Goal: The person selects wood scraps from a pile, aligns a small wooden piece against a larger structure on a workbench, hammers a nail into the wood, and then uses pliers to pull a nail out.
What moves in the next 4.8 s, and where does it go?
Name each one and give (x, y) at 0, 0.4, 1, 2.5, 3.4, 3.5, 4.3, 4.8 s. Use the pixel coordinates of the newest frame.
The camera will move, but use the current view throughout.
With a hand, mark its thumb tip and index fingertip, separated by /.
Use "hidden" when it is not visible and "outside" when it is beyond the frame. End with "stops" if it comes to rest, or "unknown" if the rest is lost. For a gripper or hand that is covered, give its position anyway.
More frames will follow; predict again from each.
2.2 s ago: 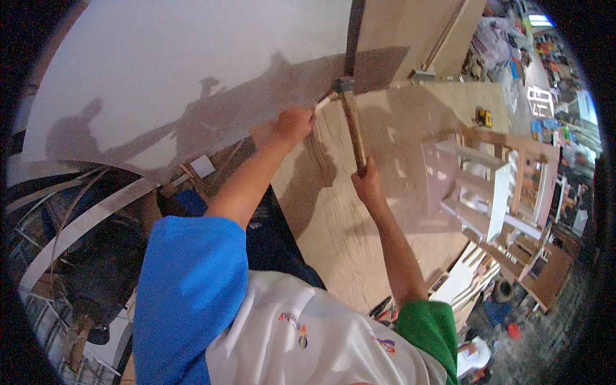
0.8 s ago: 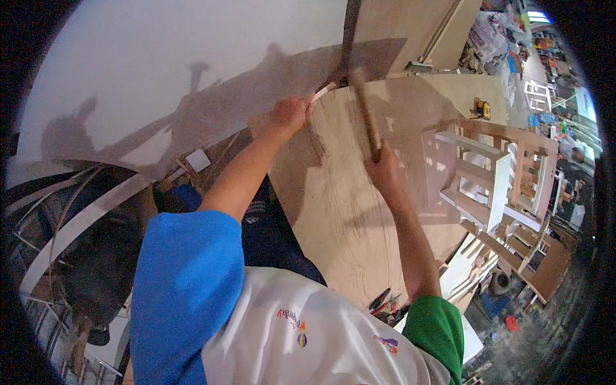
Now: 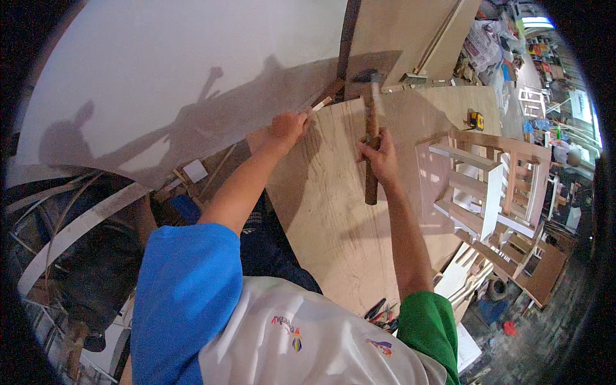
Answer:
wooden-handled hammer: (372, 133) (353, 135) (352, 134) (383, 187) (376, 197) stops
thin pale wooden strip: (295, 121) (297, 121) (297, 123) (330, 179) (363, 292) (363, 293) (361, 271) (358, 272)
left hand: (309, 120)/(307, 111) (309, 120)/(309, 107) (307, 121)/(310, 110) (350, 181)/(355, 174) (369, 298)/(379, 291) (369, 298)/(374, 290) (371, 276)/(372, 267) (369, 279)/(368, 271)
right hand: (361, 141)/(369, 131) (347, 141)/(356, 127) (347, 145)/(358, 124) (372, 212)/(381, 210) (381, 300)/(377, 300) (381, 302)/(377, 301) (368, 307)/(374, 310) (359, 301)/(365, 302)

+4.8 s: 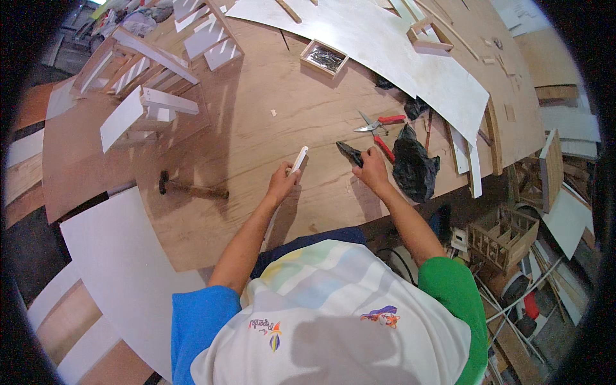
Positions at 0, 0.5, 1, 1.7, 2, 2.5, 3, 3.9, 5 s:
thin pale wooden strip: (283, 188) (275, 188) (273, 186) (279, 192) (272, 201) (243, 207) (232, 198) (222, 185) (220, 189)
black pliers: (353, 157) (317, 168) (312, 156) (322, 165) (318, 175) (289, 191) (282, 194) (276, 191) (271, 191)
left hand: (298, 170)/(294, 168) (288, 171)/(281, 167) (285, 170)/(276, 164) (293, 175)/(285, 169) (291, 182)/(283, 176) (269, 185)/(259, 183) (266, 183)/(257, 179) (250, 172)/(242, 170) (247, 174)/(243, 176)
right hand: (357, 169)/(363, 158) (324, 183)/(317, 176) (323, 171)/(323, 161) (330, 178)/(330, 162) (327, 186)/(328, 174) (297, 203)/(303, 194) (288, 206)/(293, 201) (278, 200)/(277, 196) (276, 200)/(274, 196)

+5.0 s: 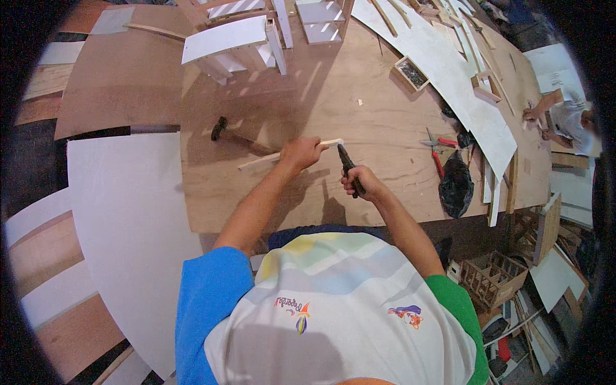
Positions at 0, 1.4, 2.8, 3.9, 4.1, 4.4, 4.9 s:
thin pale wooden strip: (290, 153) (283, 157) (285, 162) (299, 158) (302, 153) (304, 148) (305, 145)
black pliers: (348, 168) (348, 163) (342, 170) (360, 168) (364, 173) (366, 170) (365, 165)
left hand: (326, 146)/(317, 148) (320, 140)/(308, 141) (323, 147)/(312, 145) (344, 151)/(331, 147) (345, 146)/(332, 143) (349, 142)/(335, 138) (347, 141)/(333, 137)
right hand: (349, 178)/(344, 175) (346, 173)/(339, 163) (339, 179)/(336, 175) (362, 184)/(361, 184) (364, 182)/(357, 179) (371, 174)/(360, 171) (367, 174)/(358, 171)

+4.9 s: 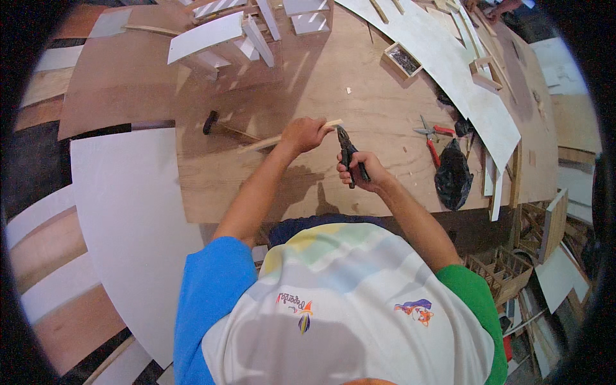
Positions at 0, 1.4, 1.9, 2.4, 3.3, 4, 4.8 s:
thin pale wooden strip: (291, 136) (295, 135) (301, 136) (303, 134) (298, 142) (295, 157) (296, 154)
left hand: (333, 131)/(320, 127) (331, 128)/(319, 126) (339, 131)/(327, 132) (336, 130)/(324, 129) (326, 125)/(314, 126) (332, 147)/(320, 140) (333, 145)/(322, 140)
right hand: (351, 164)/(343, 162) (344, 171)/(342, 168) (361, 158)/(345, 154) (368, 166)/(351, 159) (356, 171)/(348, 151) (356, 181)/(345, 163) (353, 177)/(346, 162)

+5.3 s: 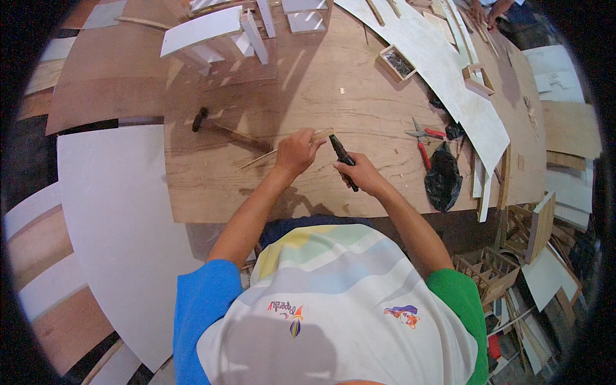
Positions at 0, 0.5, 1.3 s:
thin pale wooden strip: (287, 147) (277, 140) (277, 125)
black pliers: (344, 161) (339, 154) (336, 142)
left hand: (324, 140)/(313, 136) (321, 128)/(304, 127) (322, 113)/(305, 115)
right hand: (336, 167)/(341, 170) (330, 158)/(332, 162) (327, 147)/(329, 149)

